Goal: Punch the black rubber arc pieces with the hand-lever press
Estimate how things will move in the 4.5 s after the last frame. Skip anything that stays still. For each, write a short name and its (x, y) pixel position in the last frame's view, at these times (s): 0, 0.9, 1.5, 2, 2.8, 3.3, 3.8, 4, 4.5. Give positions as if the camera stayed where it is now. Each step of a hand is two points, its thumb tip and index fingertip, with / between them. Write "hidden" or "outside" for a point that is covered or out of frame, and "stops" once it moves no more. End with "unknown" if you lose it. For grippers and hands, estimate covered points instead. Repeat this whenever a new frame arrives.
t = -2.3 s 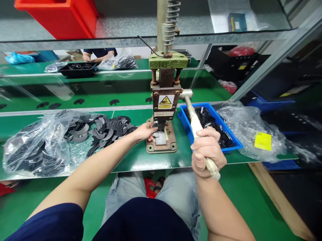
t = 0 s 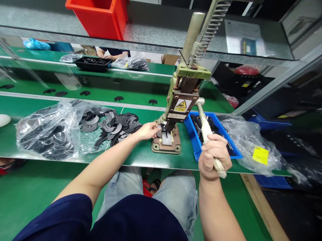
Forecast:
tape-wrapped press lever: (208, 134) (216, 133) (264, 95) stops
black rubber arc piece: (167, 131) (166, 131) (164, 142) (164, 147) (180, 144) hidden hidden hidden hidden
black rubber arc piece: (159, 131) (160, 133) (157, 139) (162, 152) (178, 148) hidden hidden hidden hidden
left hand: (162, 129)/(158, 131) (164, 130)/(159, 131) (160, 139)/(152, 141) (168, 148)/(157, 153) (157, 154)/(162, 144) (148, 159)/(151, 154) (148, 158)/(150, 154) (148, 158)/(149, 154) (147, 157)/(147, 154)
right hand: (205, 153)/(204, 156) (223, 142)/(218, 146) (165, 149)/(165, 141) (165, 153)/(167, 155) (188, 143)/(188, 142) unknown

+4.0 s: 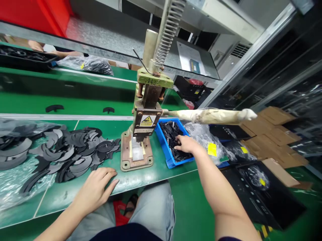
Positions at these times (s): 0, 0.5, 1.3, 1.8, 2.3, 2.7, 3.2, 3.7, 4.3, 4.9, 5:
tape-wrapped press lever: (209, 116) (209, 116) (209, 116) (209, 116) (205, 115) (181, 147) (172, 146) stops
small black clip: hidden hidden (135, 188) (131, 186) (134, 143) (135, 143) hidden hidden hidden hidden hidden
black rubber arc piece: hidden hidden hidden hidden hidden hidden hidden hidden (128, 147) (131, 140) (132, 139)
left hand: (116, 181)/(117, 175) (114, 179)/(115, 175) (130, 195)/(134, 186) (134, 193)/(128, 186) (131, 144)/(132, 144) (133, 144)/(136, 144) (104, 143)/(106, 139) (107, 149)/(106, 143) (130, 142)/(126, 145) (136, 141)/(131, 144) (137, 142)/(133, 143)
right hand: (174, 148)/(175, 141) (182, 138)/(182, 136) (141, 186)/(139, 182) (137, 188)/(130, 186) (199, 107)/(186, 97) (178, 158)/(180, 157) (169, 164)/(167, 160) (174, 175)/(170, 165) (174, 168)/(170, 166) (174, 166)/(171, 166) (174, 165)/(171, 166)

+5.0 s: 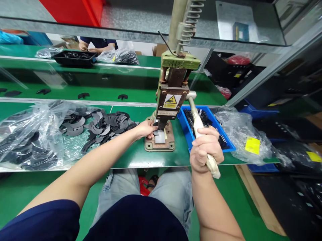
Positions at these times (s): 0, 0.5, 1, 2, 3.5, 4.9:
tape-wrapped press lever: (200, 130) (199, 130) (199, 130) (199, 130) (256, 83) (256, 83)
black rubber arc piece: (155, 125) (157, 128) (157, 128) (157, 128) (152, 133) (152, 150)
black rubber arc piece: hidden hidden hidden (149, 126) (145, 133) (152, 158)
left hand: (160, 128)/(156, 128) (143, 152)/(145, 149) (120, 133)/(119, 126) (153, 126)/(148, 128) (150, 129)/(143, 134) (156, 148)/(145, 150)
right hand: (200, 149)/(196, 151) (197, 147)/(196, 149) (197, 146)/(197, 148) (197, 147)/(196, 150) (173, 136)/(177, 129) (158, 156)/(155, 152)

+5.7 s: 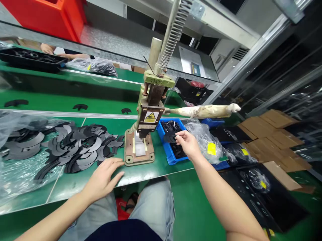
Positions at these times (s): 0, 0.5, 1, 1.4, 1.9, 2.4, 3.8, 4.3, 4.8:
tape-wrapped press lever: (202, 111) (202, 111) (202, 111) (202, 111) (202, 111) (202, 111) (202, 111) (199, 122) (174, 140)
small black clip: hidden hidden hidden hidden hidden (138, 167) (132, 142) (139, 139) hidden
left hand: (122, 171)/(125, 164) (121, 173)/(124, 168) (121, 173)/(122, 169) (121, 172)/(121, 170) (121, 172)/(119, 170) (133, 179)/(137, 170) (128, 144)/(130, 143) (133, 143)/(138, 141) (122, 135)/(126, 133)
right hand: (175, 135)/(175, 135) (182, 107)/(184, 106) (176, 138)/(178, 134) (175, 140)/(176, 139) (181, 135)/(182, 131) (140, 162)/(138, 166) (187, 129)/(198, 109) (202, 122)/(200, 132) (172, 159)/(172, 162)

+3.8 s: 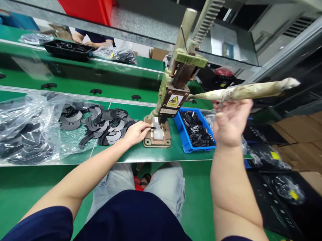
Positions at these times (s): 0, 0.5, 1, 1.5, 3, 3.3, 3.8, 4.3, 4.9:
tape-wrapped press lever: (241, 92) (236, 105) (197, 127) stops
black rubber arc piece: hidden hidden hidden hidden (132, 118) (148, 124) (155, 122) (155, 124) (159, 126)
left hand: (149, 129)/(151, 128) (153, 129)/(157, 128) (143, 121)/(147, 119) (133, 126)/(134, 119) (134, 115)/(130, 115) (151, 124)/(146, 123) (160, 125)/(155, 126) (160, 126)/(157, 126) (134, 127)/(134, 123)
right hand: (216, 114)/(232, 94) (245, 101)/(235, 116) (195, 144)/(194, 148) stops

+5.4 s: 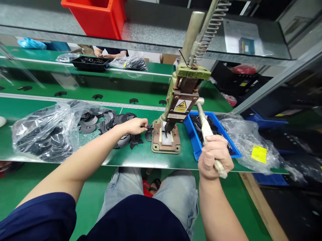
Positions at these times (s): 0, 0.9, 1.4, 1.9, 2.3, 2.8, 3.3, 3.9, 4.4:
tape-wrapped press lever: (209, 134) (209, 135) (209, 134) (207, 132) (261, 94) stops
black rubber arc piece: (167, 131) (167, 131) (167, 131) (167, 131) (162, 132) (163, 150) (159, 149) (162, 151) (165, 157)
black rubber arc piece: (148, 127) (161, 133) (161, 130) (161, 132) (157, 133) (156, 147) (153, 151) (158, 158) (164, 158)
left hand: (146, 130)/(147, 129) (164, 129)/(158, 131) (164, 130)/(156, 131) (164, 130)/(158, 132) (162, 129)/(154, 132) (162, 146)/(151, 149) (157, 144)/(152, 143) (162, 150)/(150, 156) (155, 161)/(161, 160)
right hand: (207, 151)/(206, 156) (209, 152)/(206, 157) (209, 152)/(206, 157) (212, 150)/(207, 157) (228, 114)/(249, 101) (159, 148)/(160, 149) (162, 153)/(160, 151) (162, 158)/(163, 159) (167, 161)/(162, 156)

